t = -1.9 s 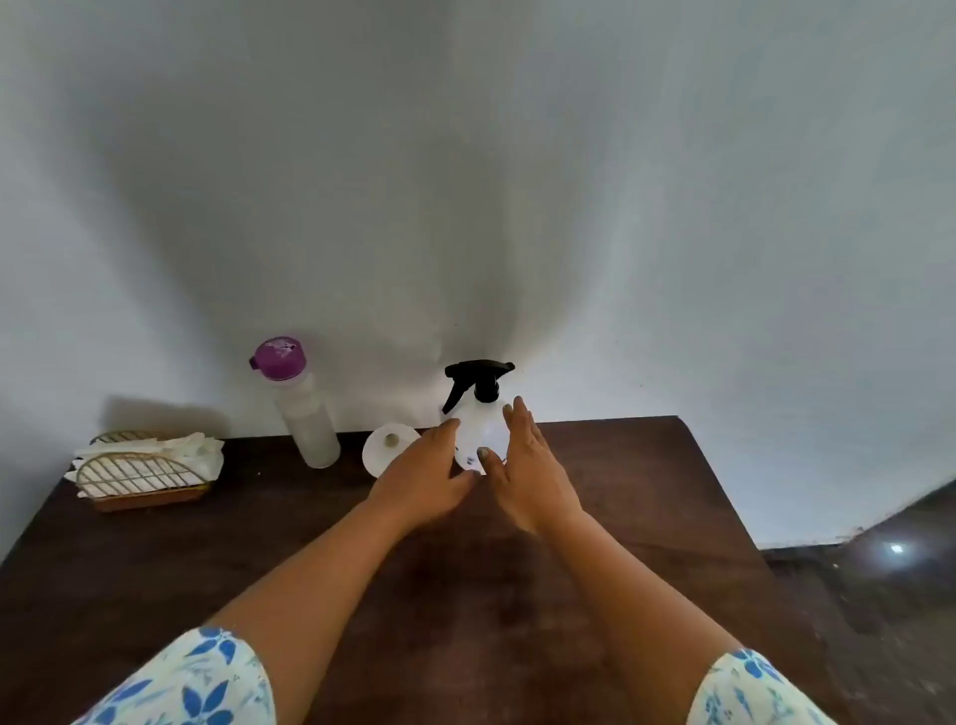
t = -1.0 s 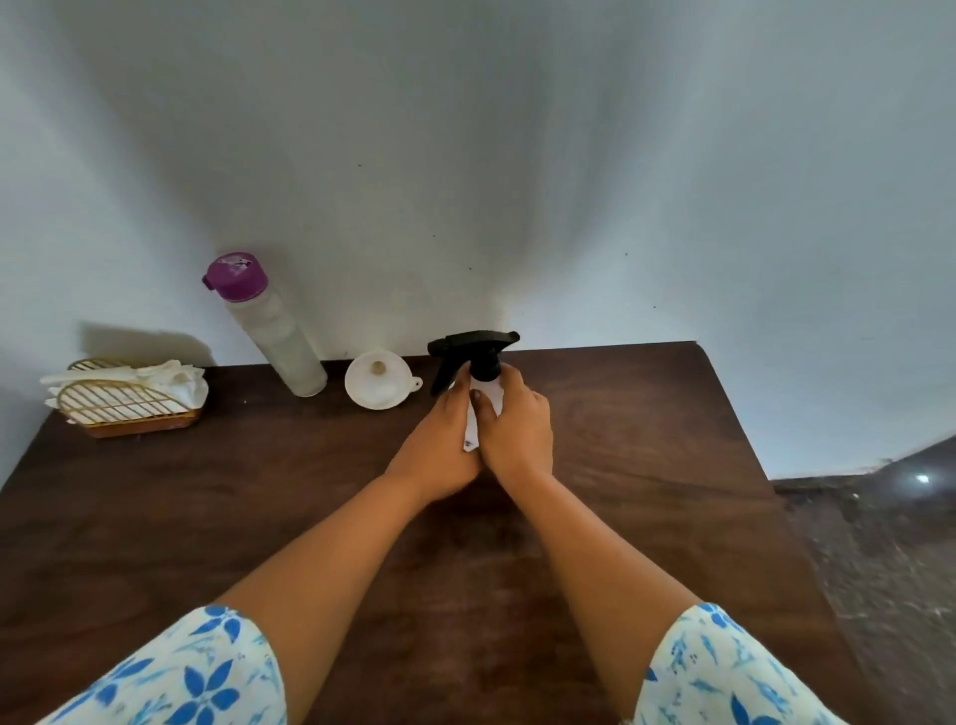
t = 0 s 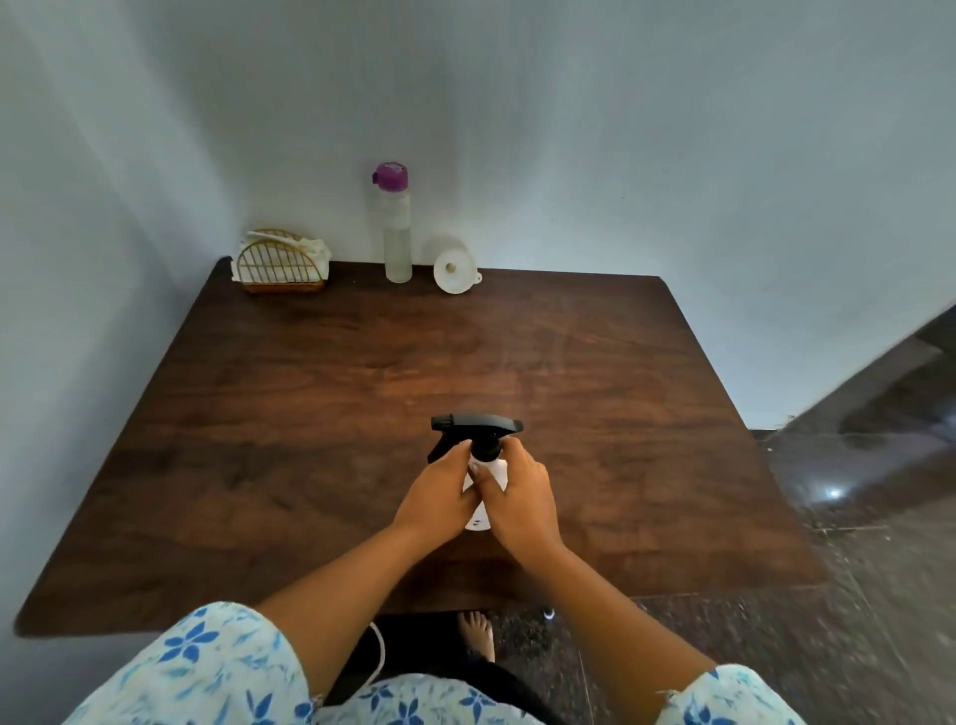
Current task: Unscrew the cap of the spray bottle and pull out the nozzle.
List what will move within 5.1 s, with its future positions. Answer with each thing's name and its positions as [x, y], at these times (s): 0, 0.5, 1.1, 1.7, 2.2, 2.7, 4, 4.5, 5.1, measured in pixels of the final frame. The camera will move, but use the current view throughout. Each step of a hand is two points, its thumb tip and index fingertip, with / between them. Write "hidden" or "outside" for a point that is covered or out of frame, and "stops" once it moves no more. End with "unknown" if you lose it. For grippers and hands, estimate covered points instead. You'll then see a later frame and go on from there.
black spray nozzle with tube: [476, 431] [482, 435] [483, 439] [499, 447] [496, 450] [491, 446] [632, 380] [679, 384] [703, 395]
right hand: [471, 461]/[477, 446] [475, 461]/[481, 448] [469, 455]/[479, 434] [485, 471]/[490, 413] [474, 473]/[485, 403] [467, 471]/[488, 420] [582, 391]/[583, 377] [628, 390]/[628, 358] [647, 399]/[654, 376]

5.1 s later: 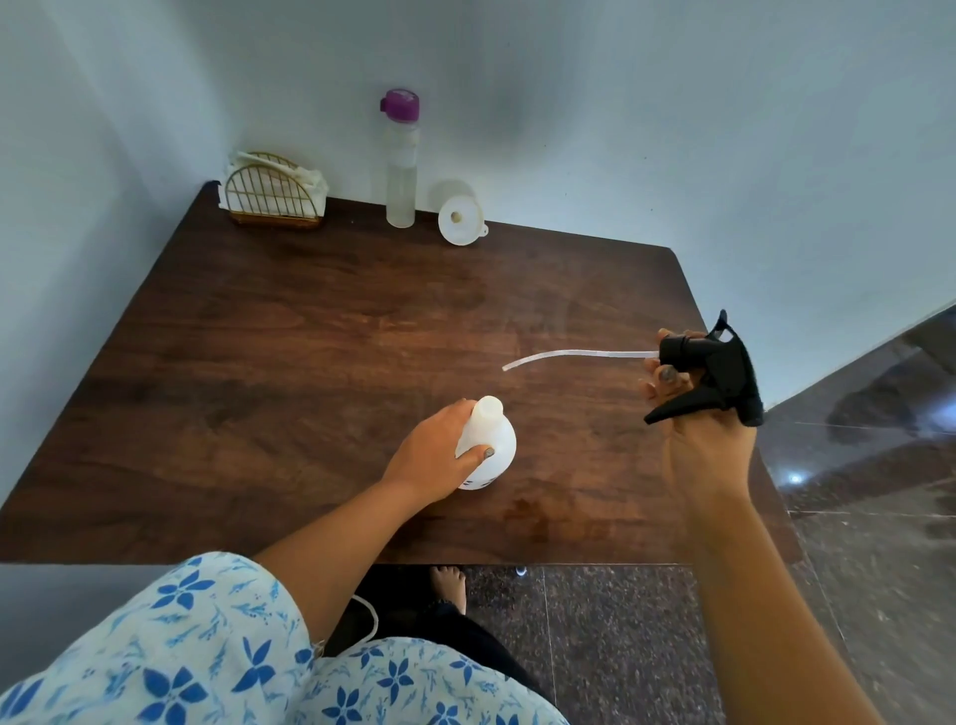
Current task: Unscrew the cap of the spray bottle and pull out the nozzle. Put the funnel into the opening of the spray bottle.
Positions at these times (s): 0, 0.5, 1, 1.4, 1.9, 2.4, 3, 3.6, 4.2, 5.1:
black spray nozzle with tube: [717, 369] [551, 419] [535, 369] [533, 378] [528, 386] [528, 386] [528, 386] [528, 386] [528, 386] hidden
white funnel: [460, 220] [460, 220] [460, 220] [460, 220] [460, 220] [460, 220] [457, 226] [474, 259] [519, 323] [519, 366]
left hand: [490, 443]/[475, 400] [488, 443]/[473, 396] [490, 442]/[474, 394] [491, 444]/[478, 395] [466, 447]/[475, 360] [443, 277]/[431, 250] [439, 300]/[428, 292] [472, 307]/[444, 258] [513, 356]/[507, 311] [504, 392]/[504, 358]
right hand: [661, 368]/[670, 345] [574, 425]/[567, 388] [538, 381]/[558, 392] [537, 387]/[555, 399] [514, 342]/[562, 323] [469, 249]/[493, 224] [475, 208]/[476, 217] [498, 246]/[493, 241] [565, 314]/[544, 295] [552, 362]/[541, 359]

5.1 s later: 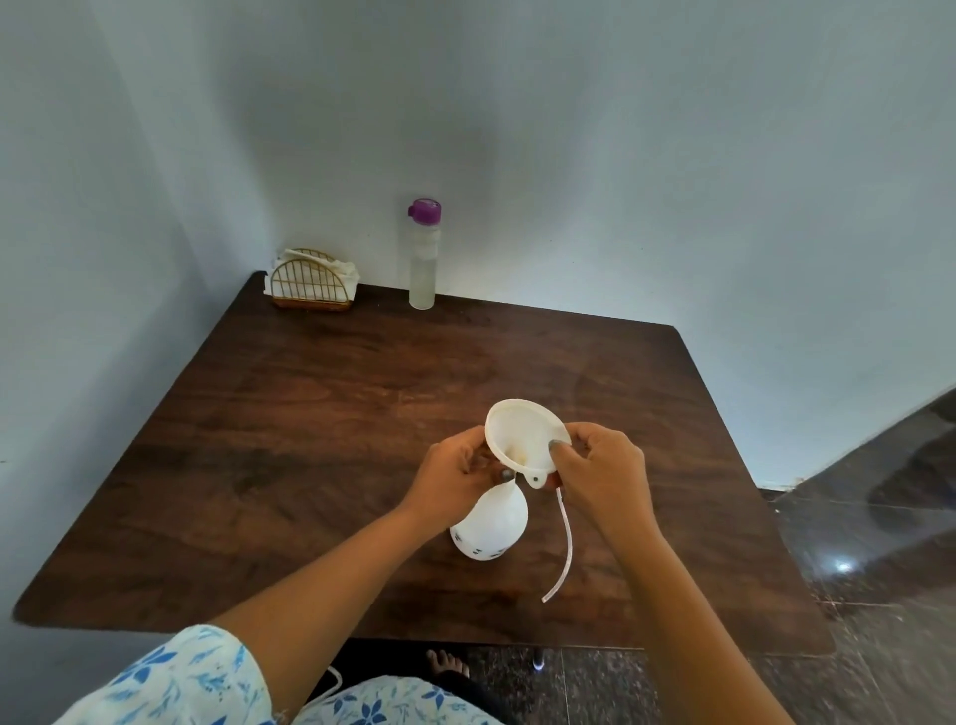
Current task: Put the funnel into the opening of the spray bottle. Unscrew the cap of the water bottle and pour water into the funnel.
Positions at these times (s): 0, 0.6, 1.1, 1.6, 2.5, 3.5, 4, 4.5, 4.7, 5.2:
white funnel: [526, 438] [516, 461] [507, 460] [507, 448] hidden hidden hidden [532, 463] stops
clear water bottle: [423, 266] [423, 266] [423, 266] [423, 266] [423, 266] [421, 294] [404, 313] [398, 439] [426, 469] [534, 505]
purple bottle cap: [424, 211] [424, 211] [424, 211] [424, 211] [424, 211] [415, 220] [400, 201] [416, 317] [451, 340] [628, 395]
left hand: [513, 463]/[513, 430] [510, 483]/[507, 440] [505, 484]/[502, 452] [484, 484]/[492, 453] [419, 284]/[399, 255] [453, 258]/[426, 223] [448, 264]/[424, 219] [463, 391]/[438, 315] [507, 424]/[477, 355] [658, 469]/[610, 387]
right hand: [557, 435]/[547, 432] [561, 440]/[562, 477] [485, 507]/[490, 407] [463, 465]/[524, 387] [424, 285]/[432, 223] [406, 227]/[408, 213] [376, 223]/[361, 187] [367, 371]/[340, 323] [361, 357]/[391, 296] [578, 471]/[514, 375]

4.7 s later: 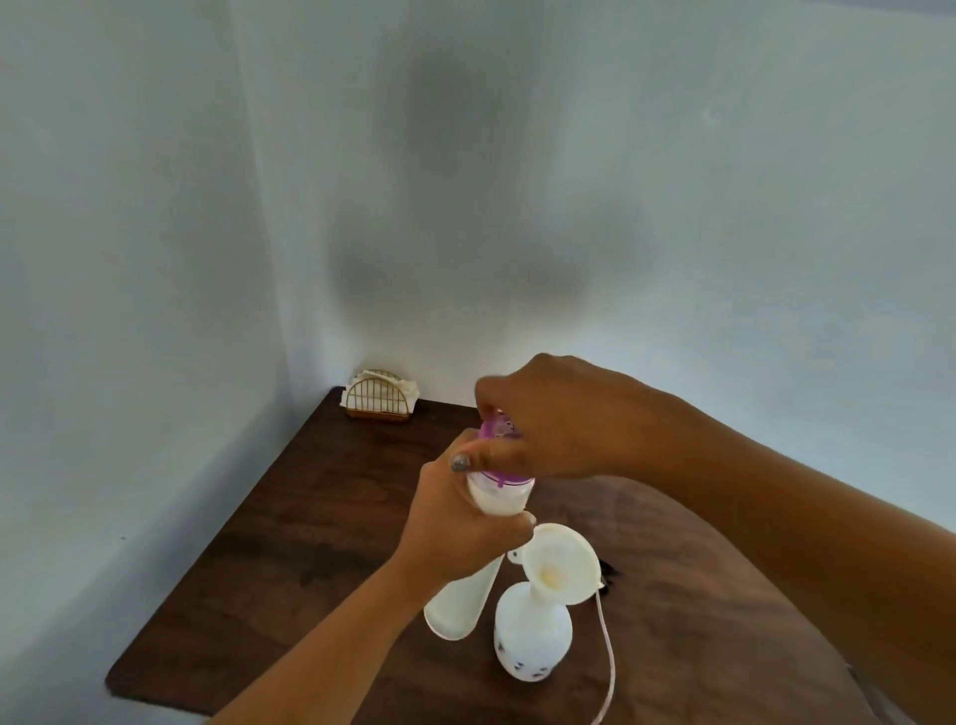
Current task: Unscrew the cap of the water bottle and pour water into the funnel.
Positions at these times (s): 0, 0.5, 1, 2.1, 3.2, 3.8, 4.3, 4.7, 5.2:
clear water bottle: [476, 556] [580, 596] [614, 611] [631, 595] [639, 630] [648, 600] [654, 547] [659, 547] [660, 540]
purple bottle cap: [503, 444] [629, 487] [683, 507] [737, 491] hidden hidden [659, 667] stops
left hand: [543, 514]/[521, 458] [662, 554]/[621, 486] [696, 570]/[667, 501] [715, 577]/[670, 511] [727, 633]/[670, 554] [690, 590]/[620, 508] [591, 600]/[531, 510] [586, 607]/[539, 516] [586, 605]/[539, 517]
right hand: [444, 453]/[463, 413] [590, 537]/[546, 469] [655, 546]/[610, 496] [704, 542]/[705, 478] [628, 652]/[634, 573] [632, 630]/[646, 552] [642, 580]/[634, 509] [645, 573]/[629, 508] [647, 575]/[626, 511]

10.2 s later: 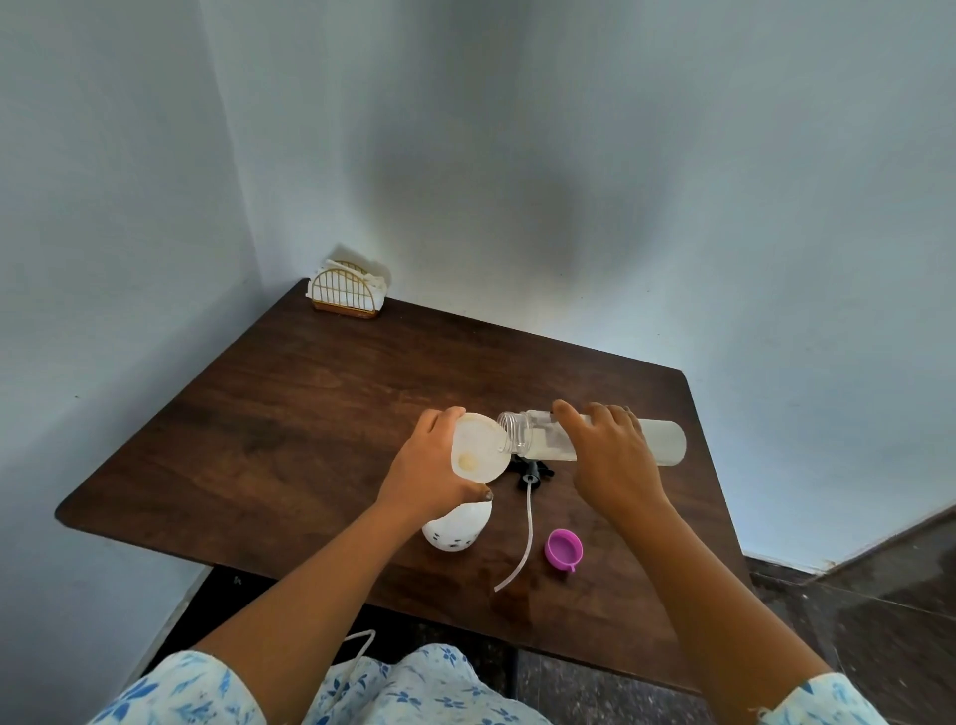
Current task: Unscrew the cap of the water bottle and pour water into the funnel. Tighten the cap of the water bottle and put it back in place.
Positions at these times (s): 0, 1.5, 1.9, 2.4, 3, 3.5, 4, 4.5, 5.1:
white funnel: [478, 448] [477, 449] [478, 449] [477, 449] [477, 449] [476, 449] [477, 449] [478, 448] [456, 439]
clear water bottle: [593, 438] [594, 438] [594, 442] [592, 444] [596, 446] [597, 443] [596, 445] [586, 457] [579, 464]
left hand: [494, 490]/[462, 405] [493, 490]/[461, 404] [492, 490]/[461, 404] [491, 489]/[460, 403] [492, 490]/[461, 404] [491, 490]/[461, 405] [491, 490]/[461, 405] [495, 488]/[457, 404] [572, 465]/[530, 375]
right hand: [573, 462]/[557, 408] [576, 464]/[558, 409] [570, 465]/[556, 405] [569, 465]/[557, 406] [573, 464]/[558, 408] [573, 465]/[558, 408] [575, 463]/[561, 409] [569, 475]/[558, 422] [550, 485]/[584, 425]

